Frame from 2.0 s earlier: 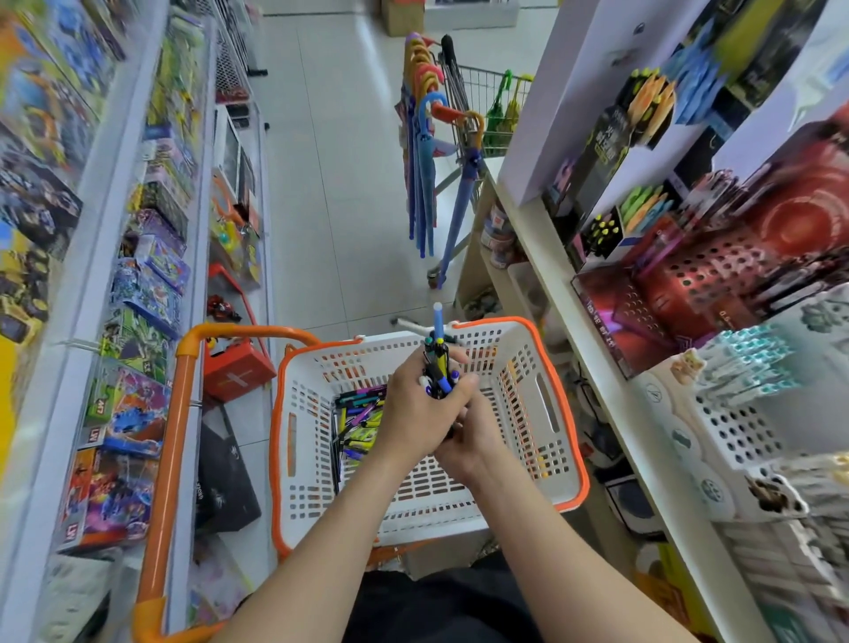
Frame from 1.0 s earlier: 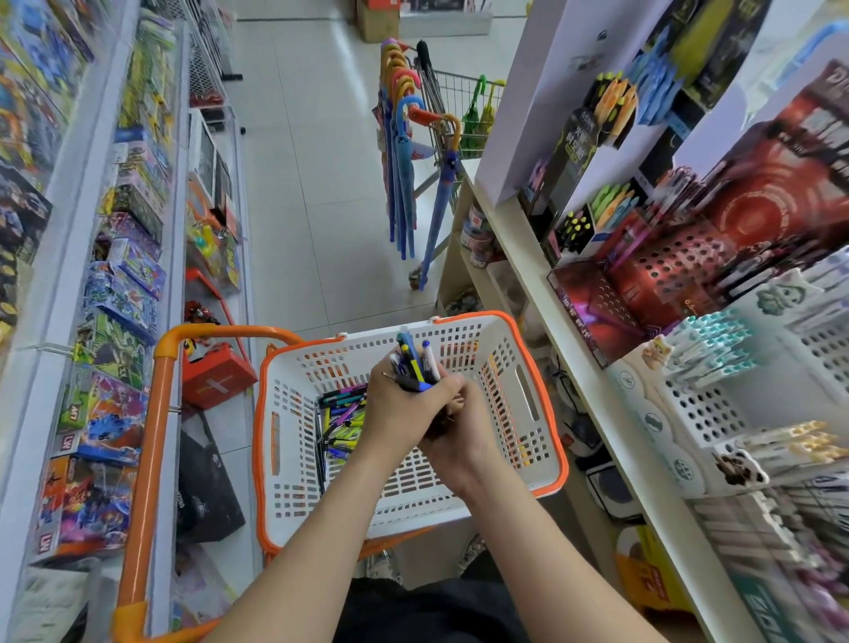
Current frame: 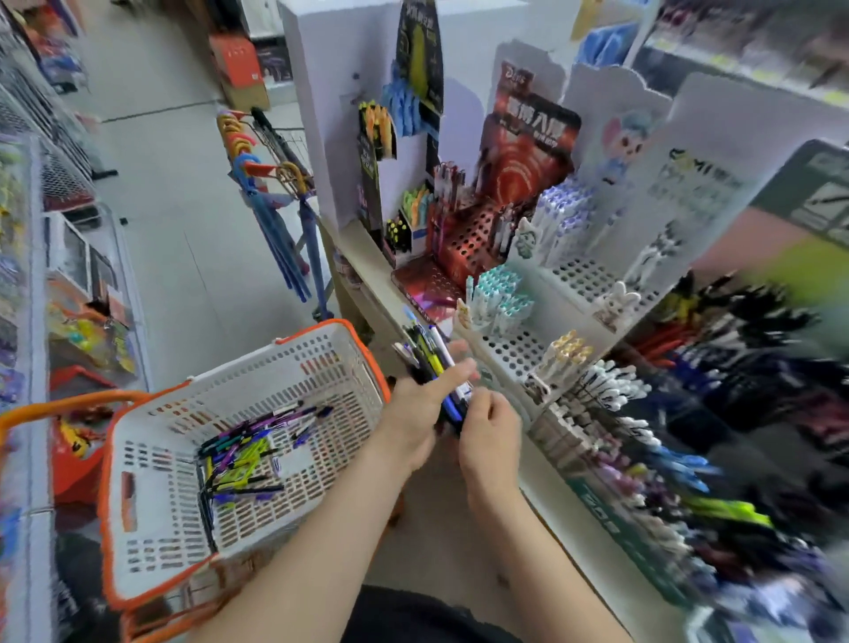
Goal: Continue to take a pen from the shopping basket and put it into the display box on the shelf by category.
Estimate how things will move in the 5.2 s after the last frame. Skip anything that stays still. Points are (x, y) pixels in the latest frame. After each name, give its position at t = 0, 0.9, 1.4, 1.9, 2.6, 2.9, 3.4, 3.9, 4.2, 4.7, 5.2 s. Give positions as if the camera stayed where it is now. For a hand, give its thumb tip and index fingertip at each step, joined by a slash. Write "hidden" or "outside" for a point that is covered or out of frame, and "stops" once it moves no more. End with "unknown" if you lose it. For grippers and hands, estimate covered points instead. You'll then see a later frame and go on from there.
bunch of assorted pens: (438, 371) (544, 419) (553, 450) (562, 466) (543, 428) (541, 414) (581, 457) (556, 426) (575, 441) (582, 461) (557, 427)
light blue pen: (421, 334) (643, 410) (583, 495) (564, 507) (558, 446) (552, 420) (558, 468) (562, 484) (565, 493) (569, 510) (562, 516)
white pen with blue clip: (448, 363) (561, 421) (574, 449) (560, 491) (606, 424) (571, 422) (585, 476) (572, 431) (591, 455) (600, 455) (572, 432)
yellow and black pen: (432, 358) (539, 395) (563, 417) (580, 433) (546, 392) (542, 386) (600, 423) (554, 393) (580, 404) (646, 400) (624, 434)
teal and black pen: hidden hidden hidden (599, 431) (622, 421) (631, 418) (647, 411) (610, 442) (605, 465) (586, 485) hidden
left hand: (471, 369)/(469, 353) (576, 403)/(578, 405) (602, 433)/(606, 450) (615, 469)/(608, 476) (579, 397)/(598, 417) (577, 388)/(585, 401) (628, 450)/(627, 463) (587, 387)/(609, 413) (621, 426)/(622, 434) (627, 463)/(623, 466) (600, 403)/(603, 411)
right hand: (477, 390)/(463, 416) (707, 426)/(701, 429) (604, 410)/(598, 414) (612, 424)/(605, 454) (605, 424)/(609, 422) (580, 436)/(581, 448) (672, 381)/(651, 385) (600, 444)/(602, 422) (631, 417)/(625, 424) (681, 379)/(677, 368) (610, 471)/(598, 446)

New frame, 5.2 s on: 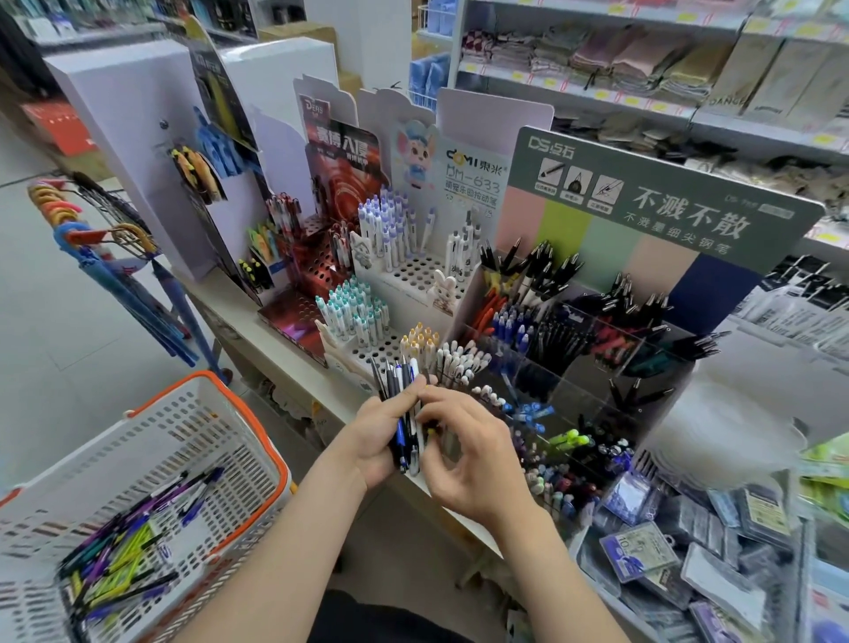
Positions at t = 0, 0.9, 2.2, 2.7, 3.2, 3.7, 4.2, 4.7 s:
bunch of assorted pens: (399, 414) (416, 448) (419, 457) (430, 450) (461, 433) (468, 410) (466, 388) (462, 375)
light blue pen: (409, 494) (396, 509) hidden (415, 499) (492, 429) (566, 361) (524, 403) hidden
white pen with blue clip: (414, 414) hidden (418, 497) (419, 480) (454, 466) (472, 426) (467, 403) (459, 391)
white pen with blue clip: hidden hidden (418, 416) (436, 411) (465, 393) (474, 384) (490, 362) (497, 352)
yellow and black pen: (450, 401) (422, 472) (404, 489) (424, 468) hidden hidden hidden hidden
left hand: (426, 380)/(440, 387) (449, 452)/(449, 458) (447, 461)/(454, 450) (470, 457)/(468, 455) (499, 445)/(500, 438) (494, 423)/(490, 423) (488, 388)/(491, 396) (488, 384)/(485, 386)
right hand: (436, 437)/(421, 418) (475, 346)/(466, 355) (418, 405)/(421, 385) (444, 403)/(446, 403) (496, 383)/(481, 393) (637, 347)/(626, 339) (518, 394)/(521, 391) (530, 337)/(508, 352)

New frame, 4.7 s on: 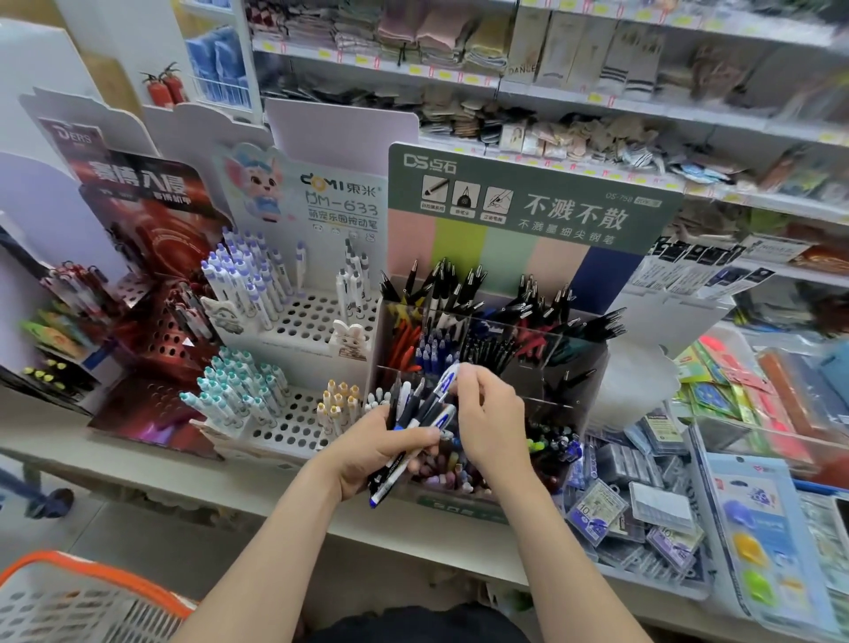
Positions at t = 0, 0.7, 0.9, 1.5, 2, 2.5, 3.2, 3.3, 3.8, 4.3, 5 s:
bunch of assorted pens: (409, 435) (364, 429) (369, 435) (365, 438) (379, 453) (388, 467) (394, 434) (399, 423) (367, 348) (386, 308) (364, 300)
white pen with blue clip: (413, 455) (375, 434) (380, 442) (455, 388) hidden hidden hidden hidden hidden hidden hidden
white pen with blue clip: (438, 396) (426, 413) hidden hidden hidden hidden hidden hidden hidden hidden hidden
slim white pen: hidden hidden hidden hidden (407, 418) (446, 384) hidden hidden hidden hidden hidden
yellow and black pen: hidden hidden hidden hidden (385, 466) (391, 485) (401, 433) (412, 416) (416, 279) hidden hidden
left hand: (441, 436)/(436, 436) (390, 405)/(390, 407) (396, 415)/(400, 415) (396, 413)/(394, 421) (419, 435)/(416, 446) (431, 454)/(436, 468) (419, 398)/(421, 419) (418, 382)/(423, 405) (390, 321)/(392, 324) (403, 324)/(399, 316) (386, 307)/(387, 295)
right hand: (466, 371)/(449, 393) (436, 397)/(435, 383) (418, 409)/(415, 401) (496, 363)/(489, 358) (439, 388)/(424, 377) (497, 358)/(478, 355) (431, 389)/(420, 397) (440, 374)/(430, 385) (430, 260)/(429, 253) (444, 294)/(436, 292) (417, 290)/(434, 269)

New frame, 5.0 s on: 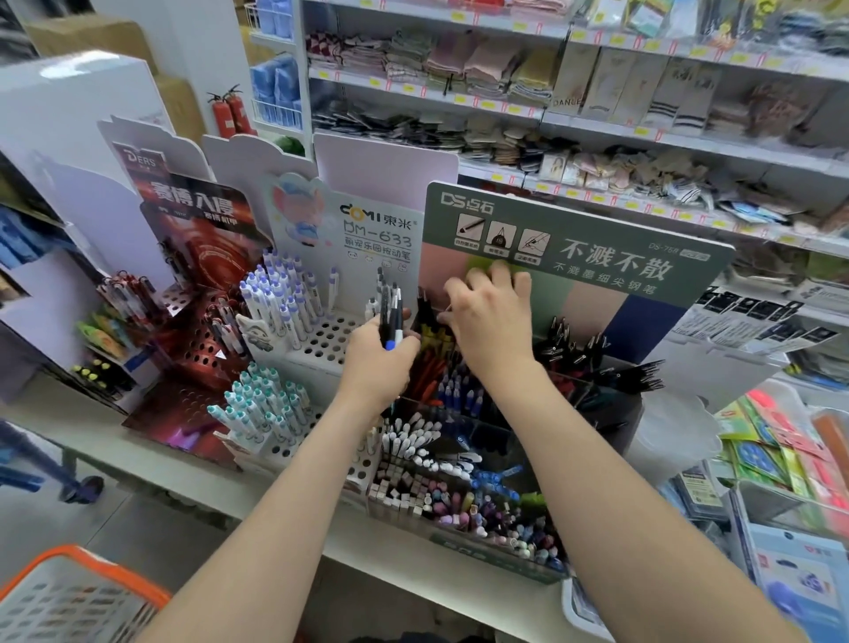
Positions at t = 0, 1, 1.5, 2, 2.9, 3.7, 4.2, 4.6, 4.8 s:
bunch of assorted pens: (391, 331) (450, 353) (529, 430) (491, 409) (451, 380) (487, 366) (570, 384) (559, 382) (560, 379)
grey and black pen: hidden (462, 319) (552, 409) (565, 325) hidden hidden hidden hidden hidden
teal and black pen: hidden (442, 416) (507, 477) (495, 430) (459, 402) (499, 388) (627, 387) (666, 361) (643, 384)
teal and black pen: hidden hidden (514, 488) (508, 453) (467, 421) (502, 412) (579, 407) (571, 412) (572, 393)
left hand: (412, 340)/(414, 328) (479, 335)/(481, 350) (573, 394)/(564, 440) (502, 382)/(512, 389) (459, 349)/(479, 332) (503, 339)/(521, 354) (582, 338)/(581, 359) (580, 341)/(582, 362) (571, 347)/(588, 361)
right hand: (445, 323)/(464, 304) (493, 306)/(477, 300) (572, 379)/(567, 378) (594, 323)/(596, 315) (516, 339)/(499, 295) (519, 333)/(500, 335) (640, 349)/(641, 342) (674, 360)/(688, 343) (639, 380)/(629, 364)

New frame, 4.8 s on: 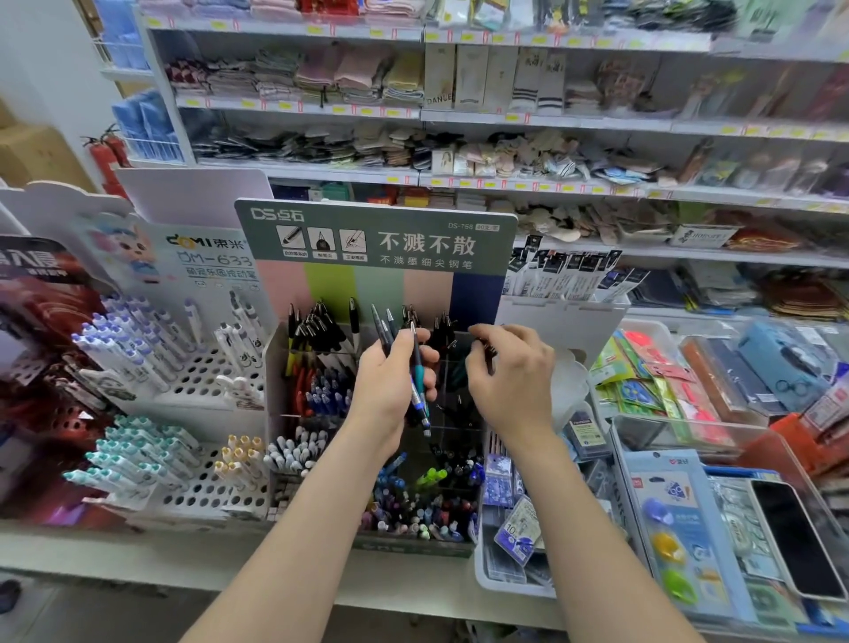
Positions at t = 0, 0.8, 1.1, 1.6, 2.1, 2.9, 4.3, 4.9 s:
bunch of assorted pens: (405, 363) (404, 360) (398, 357) (398, 354) (386, 356) (338, 369) (377, 399) (331, 355)
teal and black pen: (418, 374) (417, 368) (420, 348) (471, 339) (466, 337) hidden hidden hidden
purple and black pen: hidden hidden (412, 372) (412, 367) (396, 366) (457, 369) hidden hidden
blue and black pen: (415, 395) (412, 388) (412, 383) (412, 380) (394, 397) hidden (397, 409) (407, 312)
left hand: (407, 331)/(428, 341) (407, 333)/(428, 338) (406, 333)/(422, 331) (404, 330)/(421, 330) (387, 325)/(410, 334) (352, 362)/(377, 374) (385, 401)/(399, 390) (352, 343)/(352, 362)
right hand: (479, 349)/(470, 336) (474, 335)/(492, 317) (434, 337)/(436, 336) (472, 324)/(479, 307) (469, 335)/(465, 324) (480, 358)/(473, 347) (481, 405)/(480, 394) (438, 295)/(435, 288)

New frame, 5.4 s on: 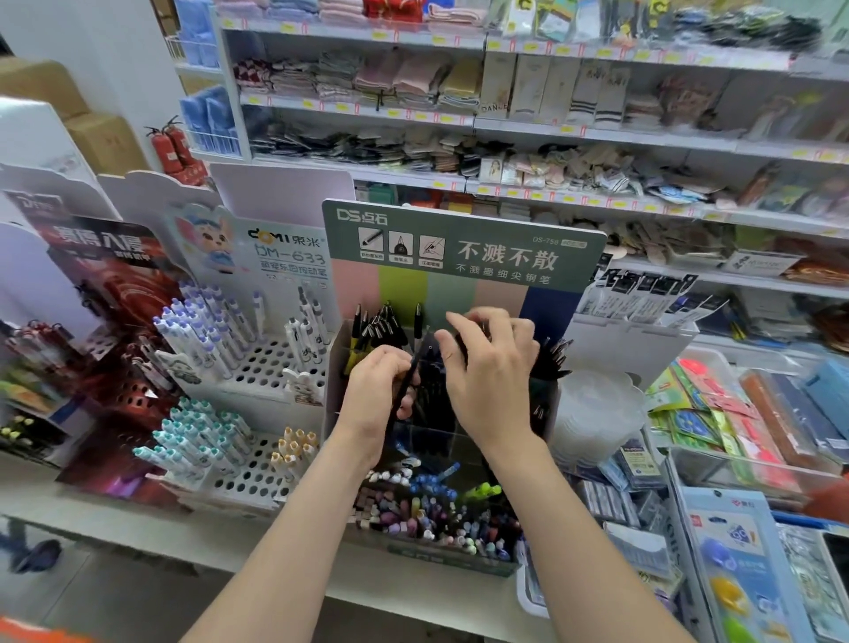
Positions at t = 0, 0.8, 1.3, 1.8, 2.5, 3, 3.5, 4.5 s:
left hand: (403, 365)/(412, 369) (435, 374)/(421, 342) (472, 348)/(463, 323) (457, 346)/(446, 321) (468, 345)/(467, 335) (470, 355)/(475, 336) (481, 346)/(481, 332) (472, 369)/(484, 341)
right hand: (447, 333)/(454, 321) (449, 395)/(451, 385) (479, 366)/(474, 372) (474, 377)/(468, 334) (491, 361)/(502, 345) (514, 371)/(516, 376) (519, 352)/(516, 347) (527, 381)/(516, 378)

